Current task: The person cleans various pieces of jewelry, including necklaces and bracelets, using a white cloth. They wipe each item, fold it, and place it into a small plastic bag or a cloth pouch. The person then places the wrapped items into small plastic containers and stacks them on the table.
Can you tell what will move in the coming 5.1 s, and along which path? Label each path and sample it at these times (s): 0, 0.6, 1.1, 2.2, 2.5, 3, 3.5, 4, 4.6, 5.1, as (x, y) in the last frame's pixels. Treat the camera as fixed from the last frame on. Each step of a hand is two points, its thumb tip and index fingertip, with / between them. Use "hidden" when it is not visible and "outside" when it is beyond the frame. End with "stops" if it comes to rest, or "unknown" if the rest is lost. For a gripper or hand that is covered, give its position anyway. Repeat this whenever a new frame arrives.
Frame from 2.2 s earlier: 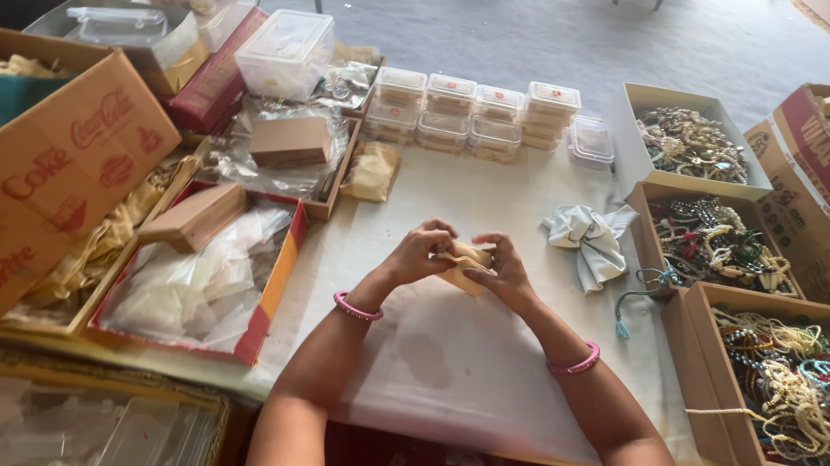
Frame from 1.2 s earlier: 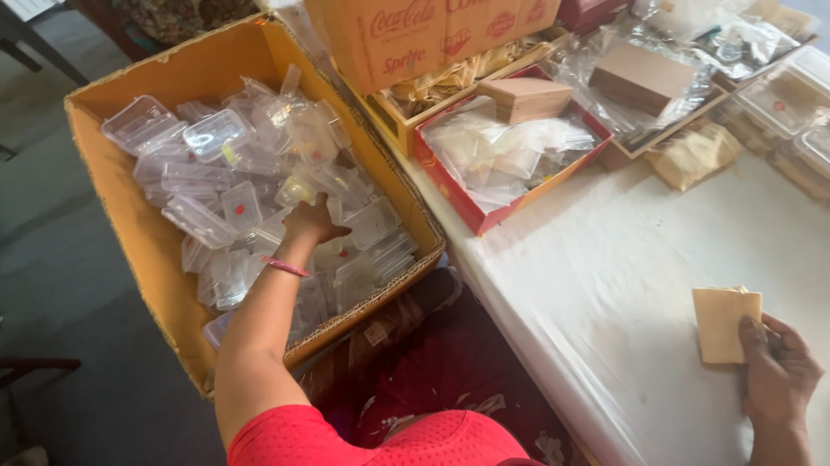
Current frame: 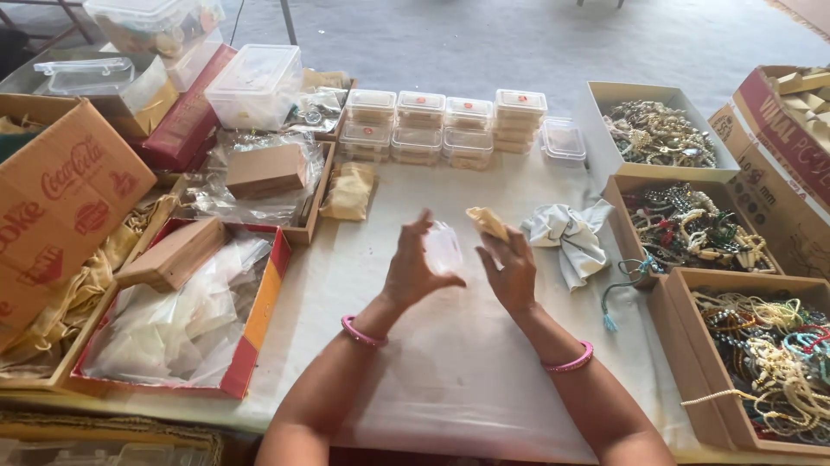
tan cloth pouch: (488, 223) (487, 232) (475, 238) (444, 264) (440, 278) (450, 271) (453, 274) hidden hidden hidden
small clear plastic container with red sticker: (442, 249) (475, 288) (470, 292) (453, 251) (455, 263) (455, 269) (456, 270) (454, 276) (451, 274) (472, 150)
left hand: (464, 280)/(424, 209) (465, 291)/(451, 253) (473, 292)/(453, 245) (451, 302)/(431, 228) (446, 288)/(438, 267) (448, 296)/(438, 284) (449, 295)/(441, 287) (451, 301)/(443, 266) (444, 300)/(444, 255) (454, 286)/(448, 241)
right hand: (474, 252)/(482, 235) (491, 248)/(488, 235) (467, 275)/(472, 244) (467, 272)/(458, 254) (459, 288)/(450, 277) (452, 296)/(460, 287) (451, 294)/(460, 291) (454, 293)/(462, 265) (450, 306)/(449, 267) (483, 167)/(485, 145)

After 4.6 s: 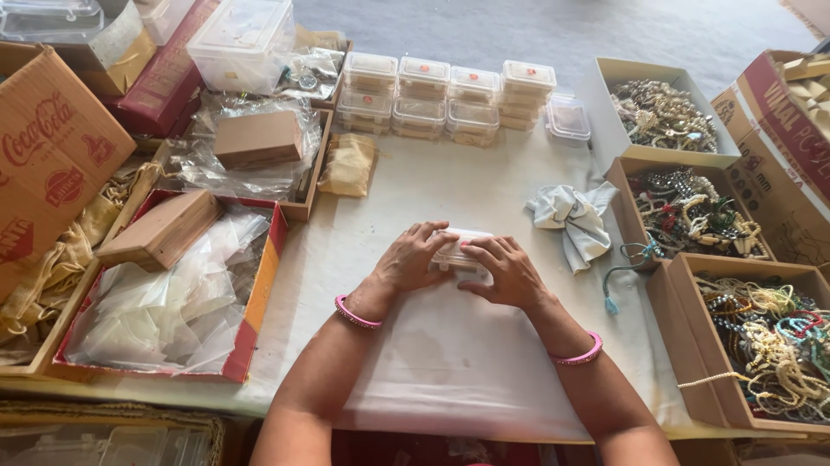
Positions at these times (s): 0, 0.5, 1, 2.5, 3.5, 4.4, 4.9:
small clear plastic container with red sticker: (460, 252) (484, 122) (474, 100) (471, 114) stops
cream bead necklace: hidden hidden hidden hidden hidden outside (655, 184)
cream bead strand with tassel: hidden hidden hidden hidden hidden outside (677, 277)
left hand: (452, 279)/(455, 233) (464, 265)/(459, 219) (464, 263)/(454, 233) (453, 266)/(446, 238) (432, 258)/(430, 254) (440, 269)/(436, 264) (483, 284)/(479, 233)
right hand: (461, 286)/(462, 246) (498, 142)/(503, 119) (490, 111)/(484, 100) (531, 94)/(538, 80) (724, 321)/(729, 313) outside (652, 133)/(646, 121)

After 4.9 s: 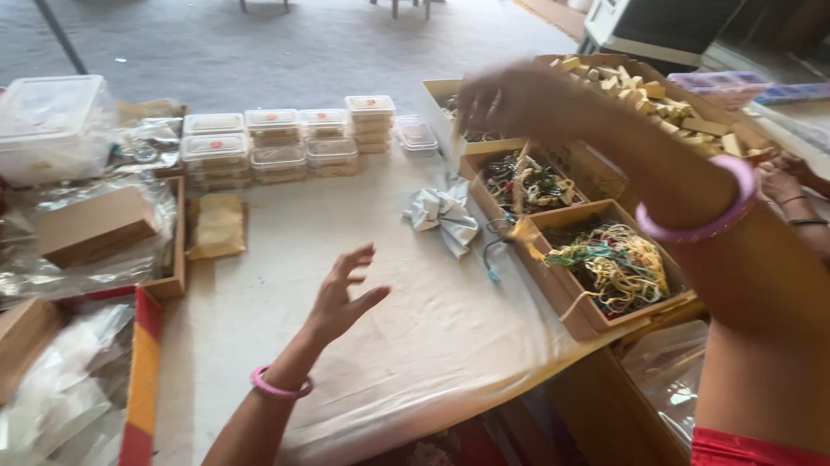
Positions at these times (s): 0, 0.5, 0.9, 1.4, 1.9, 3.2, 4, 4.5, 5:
cream bead necklace: (486, 166) (398, 248) (331, 283) (380, 269) (318, 268) (341, 256) (361, 254) (357, 268) (350, 261)
cream bead strand with tassel: (524, 230) (472, 293) (628, 214) hidden hidden hidden hidden hidden hidden
white cleaning cloth: (442, 215) (442, 215) (442, 215) (431, 207) (351, 265) (377, 232) (406, 227) (365, 247) (374, 230)
left hand: (389, 290)/(371, 247) (351, 204)/(366, 204) (342, 239)/(336, 247) (340, 235)/(338, 235) (290, 259)/(292, 257) (311, 265)/(317, 261) (320, 273)/(326, 266) (327, 275)/(326, 274) (321, 273)/(321, 272)
right hand: (470, 128)/(463, 120) (487, 298)/(486, 295) (635, 194)/(634, 192) (439, 234)/(430, 191) (367, 269)/(357, 270) (405, 239)/(406, 240) (406, 237)/(411, 231) (380, 261)/(355, 257) (386, 248)/(372, 240)

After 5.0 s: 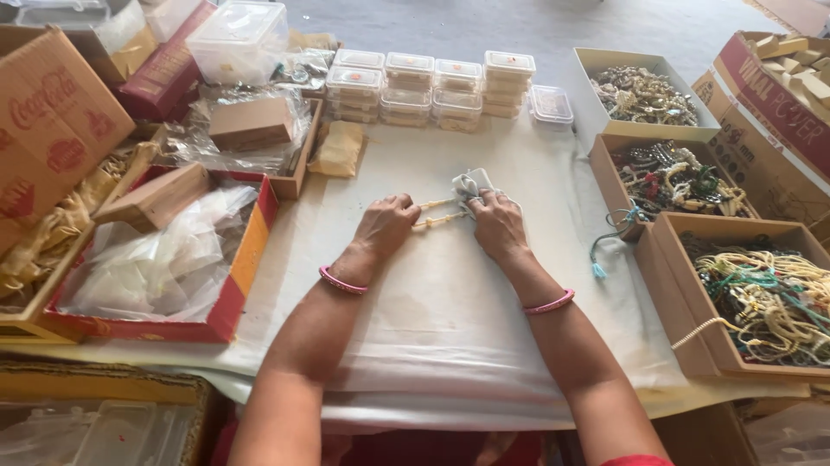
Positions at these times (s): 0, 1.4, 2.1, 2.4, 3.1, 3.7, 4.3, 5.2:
white cleaning cloth: (473, 188) (455, 192) (460, 195) (483, 171) (443, 186) (464, 168) (447, 178) (556, 196)
left hand: (412, 217)/(413, 217) (426, 225)/(415, 209) (419, 221)/(406, 221) (416, 218)/(409, 211) (415, 216)/(418, 212) (427, 225)/(423, 214) (419, 221)/(412, 214) (443, 213)/(432, 222)
right hand: (481, 213)/(469, 201) (449, 217)/(450, 209) (469, 216)/(472, 211) (492, 200)/(493, 190) (458, 222)/(440, 204) (476, 208)/(472, 192) (466, 211)/(458, 192) (450, 228)/(451, 205)

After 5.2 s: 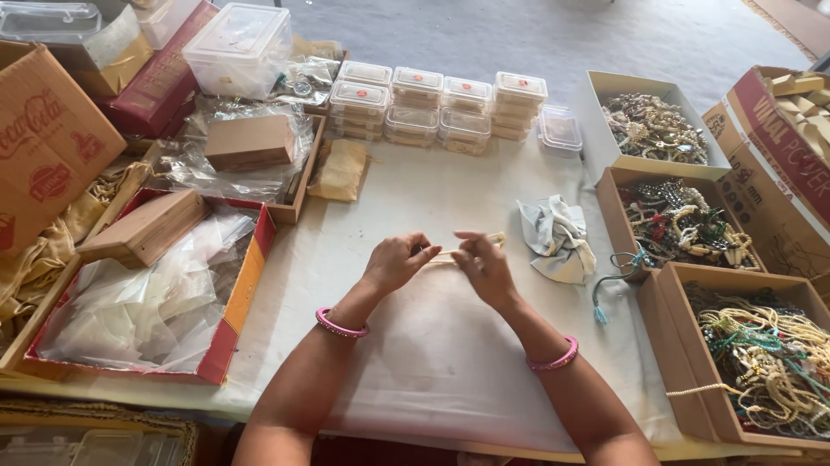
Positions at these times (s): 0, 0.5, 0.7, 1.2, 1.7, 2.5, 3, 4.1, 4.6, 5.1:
cream bead necklace: (447, 256) (450, 263) (445, 256) (448, 268) (444, 254) (442, 242) (438, 252) hidden (466, 257) (462, 255)
left hand: (442, 247)/(430, 253) (448, 241)/(449, 248) (435, 227)/(455, 249) (444, 252)/(449, 261) (448, 259)/(443, 257) (444, 254)/(446, 242) (441, 266)/(441, 263) (450, 266)/(457, 254) (215, 218)/(221, 192) (90, 272)/(81, 277)
right hand: (449, 260)/(450, 237) (451, 258)/(453, 252) (455, 252)/(459, 249) (459, 248)/(469, 245) (460, 250)/(461, 247) (449, 264)/(451, 259) (441, 274)/(442, 260) (473, 239)/(447, 234) (486, 240)/(463, 240) (478, 237)/(460, 239)

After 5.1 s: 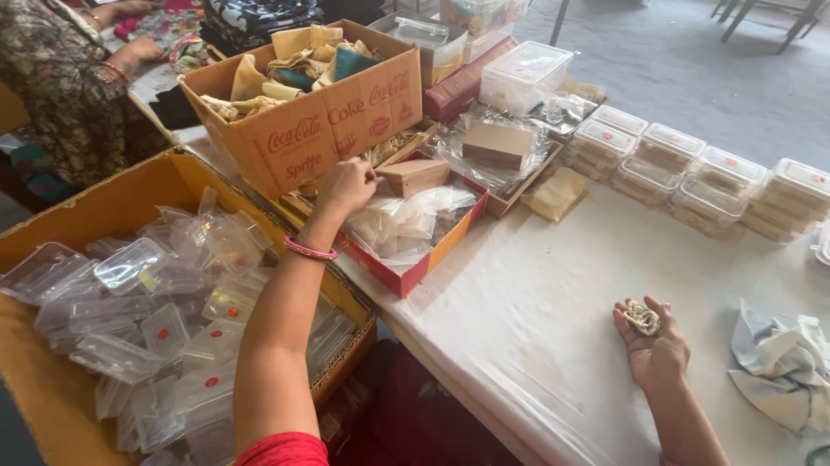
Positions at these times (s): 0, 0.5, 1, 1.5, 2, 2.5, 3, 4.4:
cream bead necklace: (641, 316) (639, 317) (625, 313) stops
small clear plastic bag: hidden (558, 290) (572, 277) hidden hidden hidden hidden hidden
bunch of clear plastic bags: (409, 217) (409, 217) (409, 217) (409, 217) (409, 217) (431, 203) (431, 195) (413, 221)
left hand: (379, 181)/(374, 182) (571, 188)/(570, 186) (592, 246)/(590, 237) (419, 240)/(428, 239) (463, 267)/(436, 233) (418, 216)/(439, 187) (428, 195)/(426, 184) (429, 194)/(423, 195)
right hand: (669, 306)/(646, 300) (665, 308)/(648, 299) (640, 304)/(631, 293) (642, 308)/(633, 295) (642, 311)/(632, 299) (641, 311)/(632, 297) stops

